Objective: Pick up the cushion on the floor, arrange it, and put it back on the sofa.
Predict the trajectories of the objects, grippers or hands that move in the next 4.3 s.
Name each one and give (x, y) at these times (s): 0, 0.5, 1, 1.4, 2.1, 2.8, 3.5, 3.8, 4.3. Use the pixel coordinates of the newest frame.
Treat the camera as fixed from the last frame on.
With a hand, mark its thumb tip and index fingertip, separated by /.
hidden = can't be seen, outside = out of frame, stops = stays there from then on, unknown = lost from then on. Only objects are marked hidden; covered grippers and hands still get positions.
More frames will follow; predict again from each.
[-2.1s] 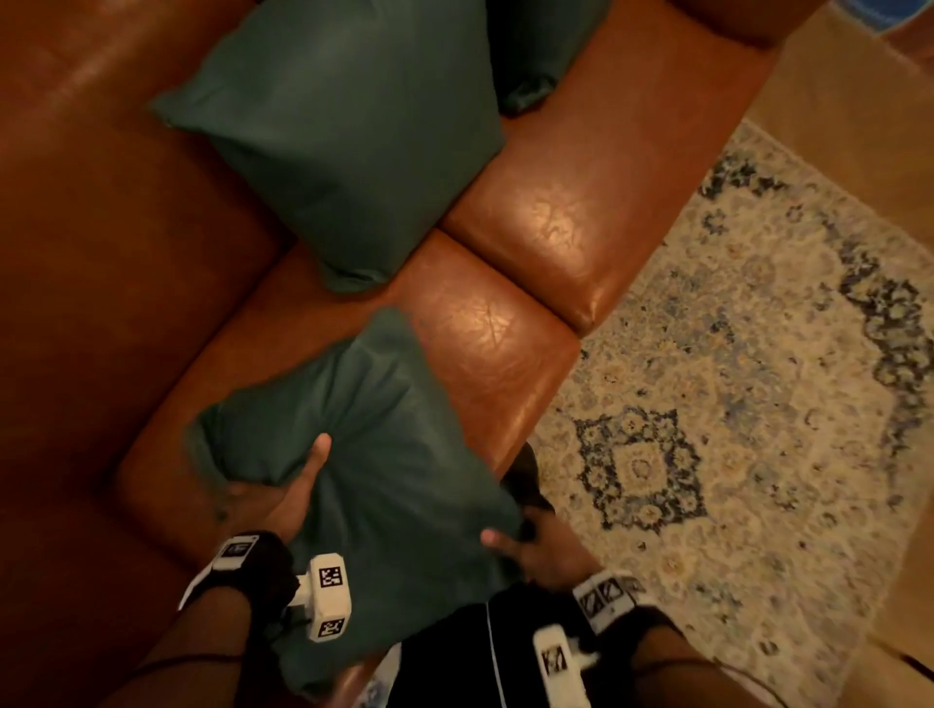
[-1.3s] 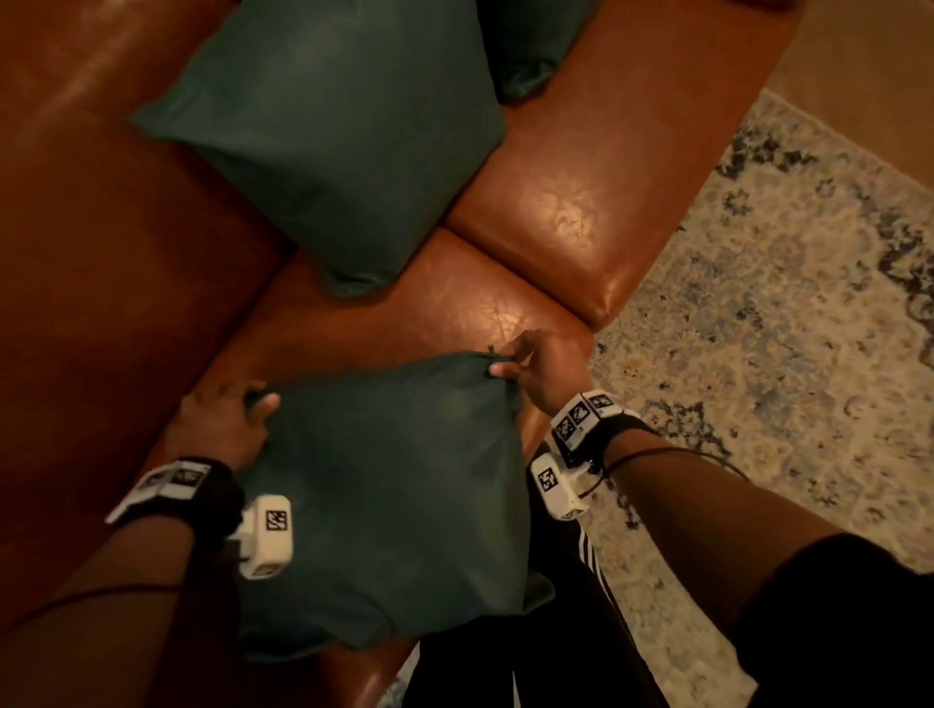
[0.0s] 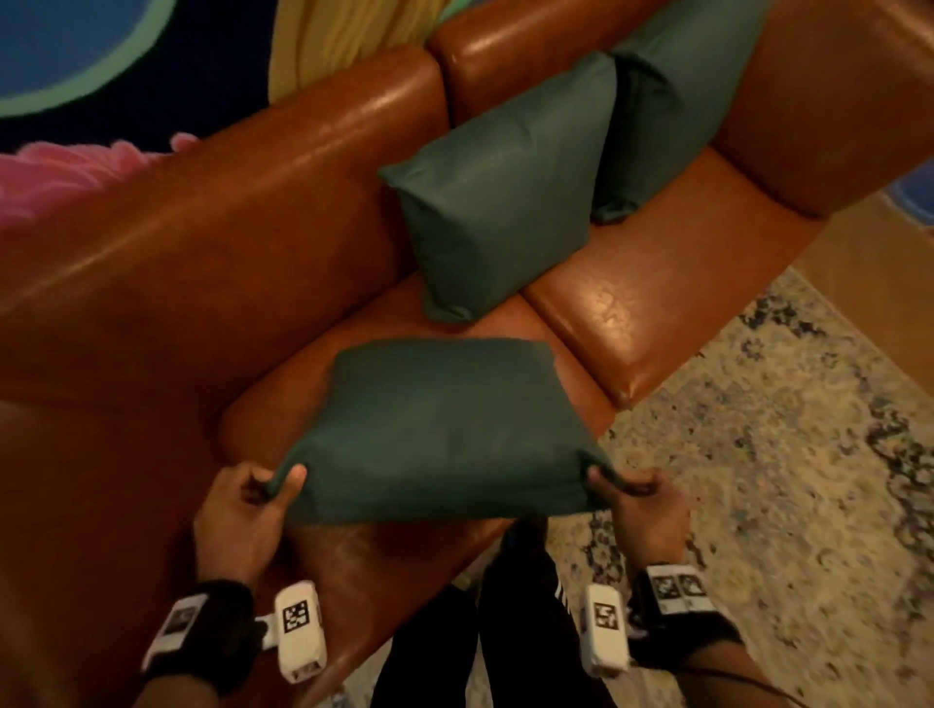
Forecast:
dark green cushion: (445, 434) (442, 486) (439, 480) (438, 479) (434, 476) (274, 328) (284, 331) (277, 325) (288, 322)
left hand: (305, 475)/(280, 497) (346, 544)/(324, 556) (403, 488)/(383, 436) (429, 451)/(419, 413) (317, 385)/(305, 392) (60, 315)/(110, 349) (46, 351)/(73, 393) (70, 325)/(72, 368) (98, 333)/(102, 394)
right hand: (589, 473)/(614, 486) (533, 540)/(558, 557) (484, 481)/(501, 438) (454, 449)/(472, 408) (513, 357)/(529, 358) (359, 174)/(393, 222) (374, 172)/(398, 184) (370, 176)/(373, 172) (366, 184)/(404, 205)

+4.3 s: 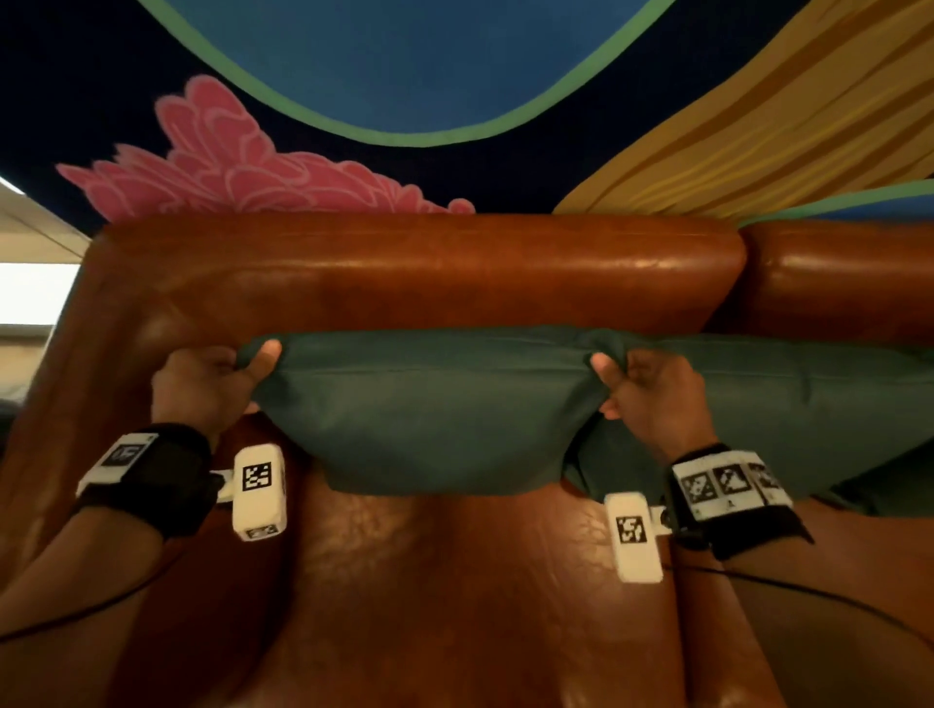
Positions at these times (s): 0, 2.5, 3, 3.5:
dark green cushion: (430, 409) (408, 399) (398, 401) (410, 412)
left hand: (285, 342)/(253, 387) (374, 491)/(319, 405) unknown
right hand: (592, 353)/(616, 395) (514, 479)/(565, 396) (521, 478)/(567, 410) (628, 524)/(624, 481)

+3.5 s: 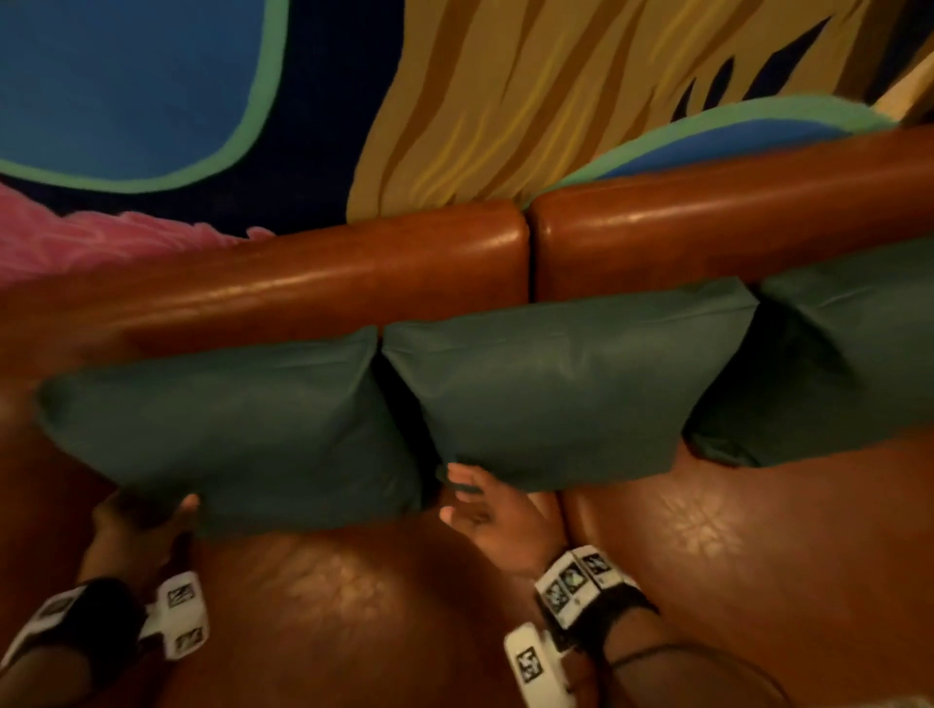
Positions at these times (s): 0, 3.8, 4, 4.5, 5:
dark green cushion: (569, 384) (579, 399) (577, 388) (529, 391) (550, 391)
left hand: (197, 493)/(160, 485) (452, 470)/(450, 437) (509, 461)/(436, 391) (513, 429)/(449, 396) (869, 317)/(823, 329)
right hand: (447, 513)/(450, 470) (691, 454)/(686, 419) (659, 455)/(679, 375) (661, 443)/(678, 365) outside

